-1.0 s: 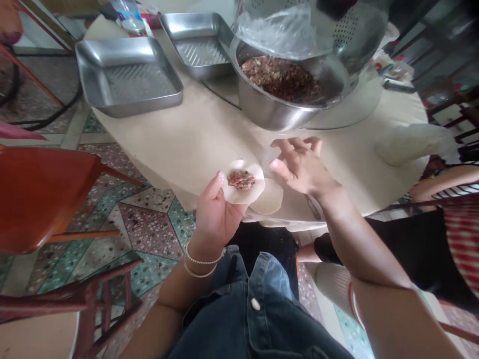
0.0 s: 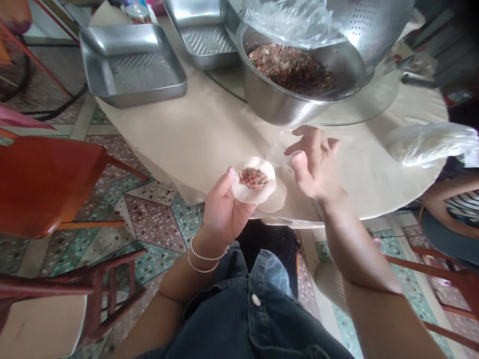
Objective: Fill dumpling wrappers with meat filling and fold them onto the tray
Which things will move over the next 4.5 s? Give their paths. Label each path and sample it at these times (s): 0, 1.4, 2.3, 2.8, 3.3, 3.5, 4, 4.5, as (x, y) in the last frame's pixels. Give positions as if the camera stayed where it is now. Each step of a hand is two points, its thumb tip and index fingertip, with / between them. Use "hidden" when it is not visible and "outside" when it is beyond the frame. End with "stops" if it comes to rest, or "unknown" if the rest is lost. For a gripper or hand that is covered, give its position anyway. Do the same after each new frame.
round dumpling wrapper with meat filling: (254, 181) (256, 181) (252, 181) (258, 181) (247, 178) (248, 178) (257, 180) (261, 188)
left hand: (233, 168)/(252, 154) (230, 163)/(264, 157) (225, 163)/(262, 156) (220, 163)/(265, 157) (210, 162)/(250, 151) (213, 162)/(249, 151) (221, 162)/(262, 156) (228, 165)/(272, 164)
right hand: (291, 159)/(284, 136) (284, 190)/(268, 154) (260, 242)/(254, 184) (287, 227)/(276, 193) (279, 156)/(281, 133) (274, 160)/(275, 132) (269, 256)/(260, 217) (296, 230)/(293, 205)

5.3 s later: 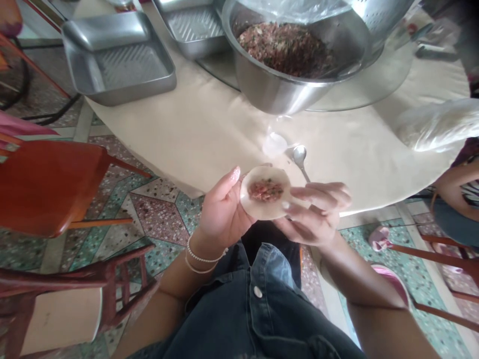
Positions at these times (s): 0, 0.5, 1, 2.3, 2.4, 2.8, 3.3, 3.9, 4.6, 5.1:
round dumpling wrapper with meat filling: (266, 192) (270, 191) (264, 197) (272, 184) (270, 182) (270, 186) (269, 190) (278, 198) (279, 210) (272, 202)
left hand: (239, 167)/(274, 161) (250, 175)/(280, 167) (244, 178)/(278, 169) (266, 197)/(265, 158) (275, 204)/(270, 162) (288, 211)/(279, 165) (282, 202)/(287, 171) (274, 195)/(277, 182) (275, 206)/(270, 187) (265, 195)/(274, 199)
right hand: (276, 208)/(275, 208) (280, 195)/(281, 194) (276, 194)/(277, 187) (282, 185)/(282, 181) (277, 186)/(278, 179) (275, 191)/(273, 186) (272, 186)/(269, 186) (278, 234)/(301, 161) (255, 249)/(280, 191) (255, 261)/(291, 188)

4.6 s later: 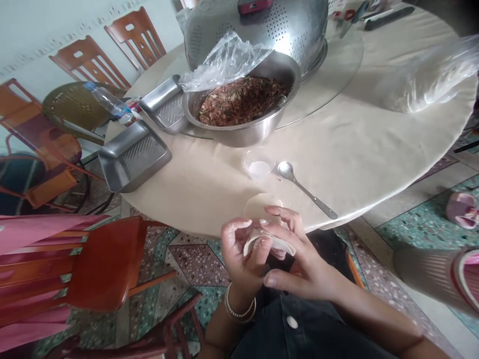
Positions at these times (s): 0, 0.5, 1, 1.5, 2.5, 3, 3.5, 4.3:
round dumpling wrapper with meat filling: (269, 241) (263, 234) (281, 226) (271, 228) (351, 211) hidden hidden (311, 129)
rectangular steel tray: (135, 157) (135, 157) (135, 157) (135, 157) (116, 153) (218, 156) (386, 162) (361, 163)
left hand: (265, 239)/(253, 223) (255, 229)/(265, 231) (257, 238)/(261, 215) (256, 228)/(264, 209) (144, 178)/(134, 188) unknown
right hand: (263, 287)/(261, 225) (265, 301)/(274, 216) (278, 235)/(269, 228) (281, 230)/(271, 217) (355, 211)/(366, 203) unknown

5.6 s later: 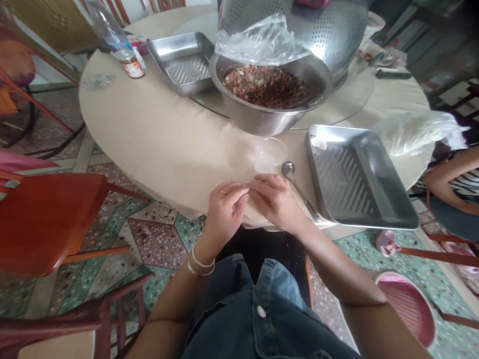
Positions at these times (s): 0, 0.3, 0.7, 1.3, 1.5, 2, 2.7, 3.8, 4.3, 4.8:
round dumpling wrapper: (249, 190) (248, 192) (248, 190) (272, 207) (270, 208) (253, 202) (251, 201) (247, 188) (242, 189) (248, 189)
long-handled metal spoon: (311, 101) (311, 101) (311, 101) (311, 101) (311, 101) (286, 90) (261, 63) (282, 202) (292, 169) (306, 123)
left hand: (246, 196)/(250, 189) (244, 197)/(247, 191) (244, 197)/(244, 187) (265, 210)/(282, 197) (266, 204)/(274, 195) (238, 187)/(253, 187) (231, 189)/(244, 181) (233, 169)/(256, 162) (226, 175)/(246, 166) (229, 178)/(251, 171)
right hand: (254, 194)/(247, 185) (255, 192)/(249, 188) (251, 189)/(246, 187) (300, 170)/(308, 145) (305, 111)/(314, 86) (287, 60)/(298, 74) (267, 37)/(262, 62) (311, 229)/(301, 225) unknown

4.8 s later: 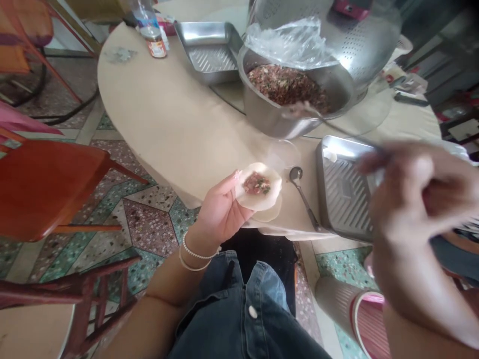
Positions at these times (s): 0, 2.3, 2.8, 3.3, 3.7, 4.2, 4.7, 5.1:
round dumpling wrapper: (258, 186) (263, 193) (260, 195) (259, 198) (244, 199) (246, 191) (256, 188) (251, 189)
long-handled metal spoon: (335, 128) hidden hidden (328, 90) (314, 109) stops
left hand: (239, 173)/(263, 169) (243, 174)/(272, 174) (241, 175)/(269, 175) (240, 180)/(268, 180) (226, 181)/(248, 177) (231, 179)/(247, 169) (241, 172)/(262, 162) (234, 173)/(254, 160)

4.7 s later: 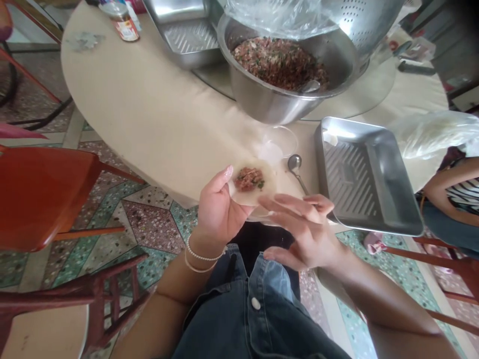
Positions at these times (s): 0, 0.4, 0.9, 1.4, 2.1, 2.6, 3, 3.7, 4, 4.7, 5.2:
round dumpling wrapper: (251, 182) (246, 184) (242, 183) (241, 188) (257, 195) (260, 192) (263, 197) (273, 206) (276, 205) (271, 195) (272, 199)
left hand: (232, 167)/(255, 154) (225, 169)/(246, 152) (223, 166)/(247, 152) (220, 168)/(253, 163) (233, 170)/(273, 169) (234, 169)/(273, 161) (238, 173)/(279, 171) (251, 178)/(292, 183) (257, 185)/(289, 184) (248, 187)/(275, 171) (250, 197)/(282, 186)
right hand: (263, 248)/(267, 209) (273, 193)/(277, 152) (273, 207)/(266, 164) (270, 168)/(270, 146) (257, 253)/(251, 196) (261, 264)/(256, 228) (278, 257)/(271, 239) (280, 227)/(274, 234) (283, 214)/(283, 214) (286, 201)/(283, 195) (277, 200)/(285, 190)

